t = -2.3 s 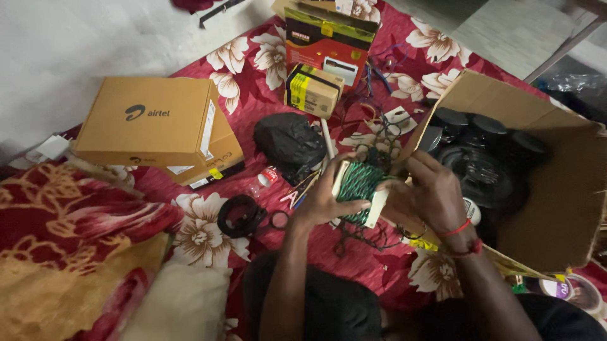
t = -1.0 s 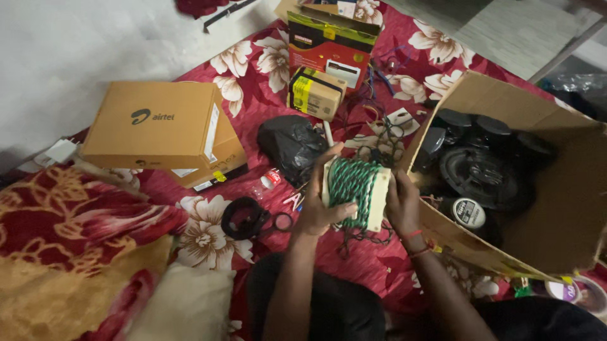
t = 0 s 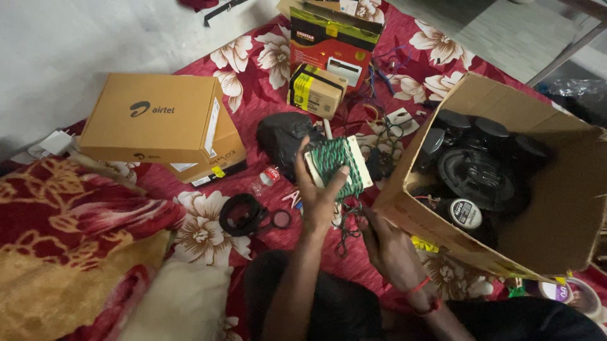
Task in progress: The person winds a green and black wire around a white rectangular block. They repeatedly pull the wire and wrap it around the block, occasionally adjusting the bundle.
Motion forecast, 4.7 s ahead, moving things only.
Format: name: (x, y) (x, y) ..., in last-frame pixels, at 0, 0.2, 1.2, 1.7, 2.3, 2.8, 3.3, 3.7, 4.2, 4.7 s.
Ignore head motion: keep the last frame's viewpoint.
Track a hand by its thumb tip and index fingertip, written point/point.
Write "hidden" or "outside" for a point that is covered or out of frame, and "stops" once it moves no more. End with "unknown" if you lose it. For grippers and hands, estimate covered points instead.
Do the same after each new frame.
white block wound with green and black wire: (338, 168) (339, 166) (359, 211) (370, 208) (334, 170) (322, 161) (315, 169) (330, 163) (314, 167) (354, 197)
left hand: (345, 171)/(310, 138) (348, 172)/(310, 139) (360, 230)/(361, 169) (370, 222)/(365, 163) (343, 172)/(308, 138) (332, 167)/(292, 136) (319, 163)/(286, 141) (338, 168)/(298, 137) (320, 164)/(284, 140) (357, 215)/(353, 159)
right hand: (363, 227)/(364, 212) (368, 230)/(369, 217) (397, 181)/(407, 174) (403, 173)/(411, 170) (350, 218)/(346, 220) (362, 239)/(361, 233) (365, 246)/(361, 242) (370, 242)/(362, 233) (367, 251)/(358, 241) (385, 203)/(396, 191)

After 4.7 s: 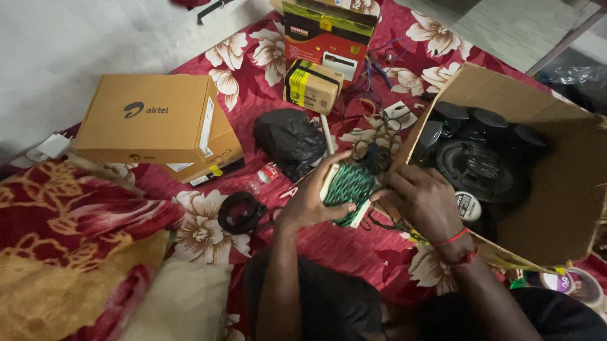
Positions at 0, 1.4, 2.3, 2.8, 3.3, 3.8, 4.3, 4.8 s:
white block wound with green and black wire: (348, 192) (258, 158) (85, 174) (185, 49) (110, 38) (323, 123) (365, 151) (375, 151)
left hand: (352, 210)/(346, 154) (245, 166)/(228, 149) (119, 163)/(60, 202) (192, 72)/(200, 41) (148, 52)/(68, 15) (335, 128)/(283, 97) (376, 154)/(336, 124) (390, 163)/(356, 126)
right hand: (379, 197)/(389, 185) (336, 229)/(336, 219) (361, 214)/(351, 230) (473, 202)/(462, 194) outside (376, 122)/(349, 118) (378, 191)/(377, 190) (406, 210)/(405, 192)

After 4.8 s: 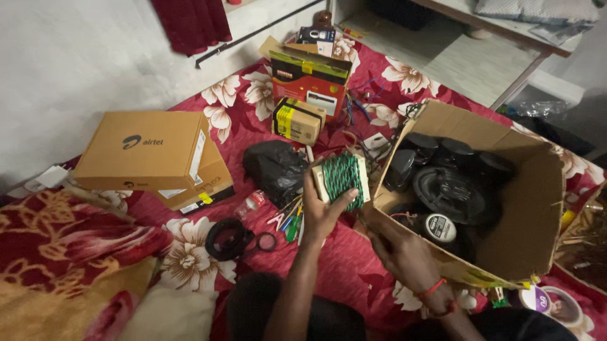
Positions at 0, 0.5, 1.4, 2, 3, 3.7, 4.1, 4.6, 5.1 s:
white block wound with green and black wire: (340, 181) (354, 187) (354, 200) (355, 217) (357, 230) (350, 228) (331, 224) (297, 202) (259, 202)
left hand: (353, 191)/(322, 158) (366, 203)/(335, 159) (364, 203)/(337, 166) (362, 215)/(345, 180) (357, 229)/(355, 192) (348, 238)/(345, 190) (319, 240)/(322, 184) (273, 213)/(294, 171) (232, 213)/(242, 179)
right hand: (371, 236)/(369, 218) (371, 235)/(378, 228) (378, 240)/(399, 234) (387, 219)/(394, 207) (396, 207)/(392, 194) (383, 200)/(371, 190) (380, 188)/(369, 185) (352, 243)/(345, 243) (382, 144)/(388, 130)

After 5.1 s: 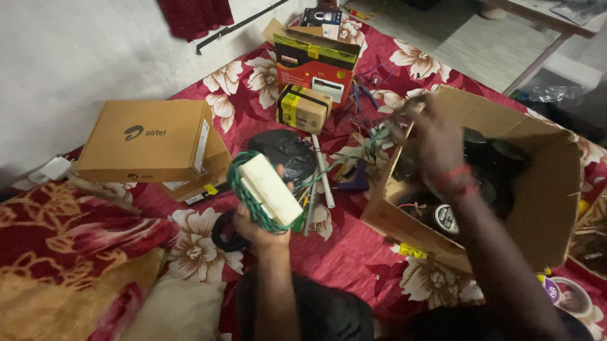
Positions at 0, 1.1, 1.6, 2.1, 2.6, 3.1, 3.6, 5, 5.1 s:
white block wound with green and black wire: (266, 191) (322, 178) (337, 178) (350, 224) (348, 211) (276, 204) (160, 288) (323, 177) (326, 178)
left hand: (237, 203)/(247, 167) (319, 177)/(302, 163) (350, 191)/(320, 155) (344, 227)/(352, 185) (333, 218)/(338, 170) (246, 212)/(267, 166) (146, 264)/(154, 215) (315, 177)/(290, 161) (321, 176)/(294, 160)
right hand: (393, 131)/(399, 116) (339, 227)/(338, 216) (358, 220)/(361, 209) (373, 203)/(377, 194) (368, 194)/(363, 189) (342, 198)/(342, 192) (395, 124)/(396, 110) (339, 230)/(337, 218) (344, 232)/(338, 214)

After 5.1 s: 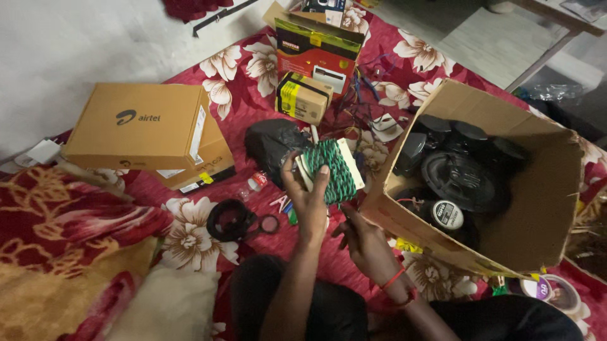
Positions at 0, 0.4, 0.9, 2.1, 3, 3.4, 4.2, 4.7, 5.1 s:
white block wound with green and black wire: (330, 171) (329, 167) (337, 167) (362, 179) (357, 211) (311, 165) (313, 156) (345, 200) (332, 206)
left hand: (325, 169)/(298, 152) (318, 166)/(293, 154) (337, 175)/(299, 151) (364, 196)/(349, 152) (337, 218)/(340, 159) (290, 170)/(268, 150) (329, 170)/(298, 141) (350, 223)/(349, 165) (319, 219)/(319, 168)
right hand: (346, 227)/(341, 209) (349, 225)/(353, 214) (364, 218)/(359, 226) (377, 223)/(382, 212) (361, 189)/(359, 193) (329, 213)/(331, 209) (383, 195)/(381, 198) (383, 169)/(383, 161) (355, 179)/(352, 183)

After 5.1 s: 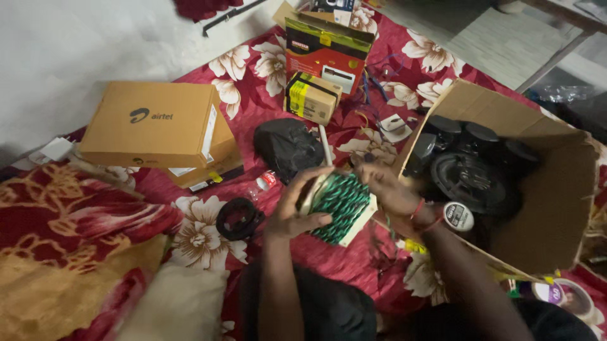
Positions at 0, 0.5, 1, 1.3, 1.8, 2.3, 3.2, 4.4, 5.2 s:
white block wound with green and black wire: (340, 207) (283, 195) (272, 186) (335, 193) (361, 211) (361, 212) (354, 217) (314, 165) (351, 185)
left hand: (328, 220)/(328, 169) (262, 202)/(262, 152) (254, 192)/(238, 157) (323, 187)/(317, 150) (351, 198)/(353, 169) (356, 205)/(357, 172) (351, 213)/(355, 179) (295, 166)/(266, 153) (355, 207)/(350, 158)
right hand: (363, 181)/(360, 184) (375, 154)/(364, 145) (385, 143)/(391, 104) (344, 175)/(338, 161) (399, 139)/(390, 138) (401, 140)/(390, 140) (401, 167)/(390, 152) (338, 219)/(338, 208) (380, 168)/(380, 163)

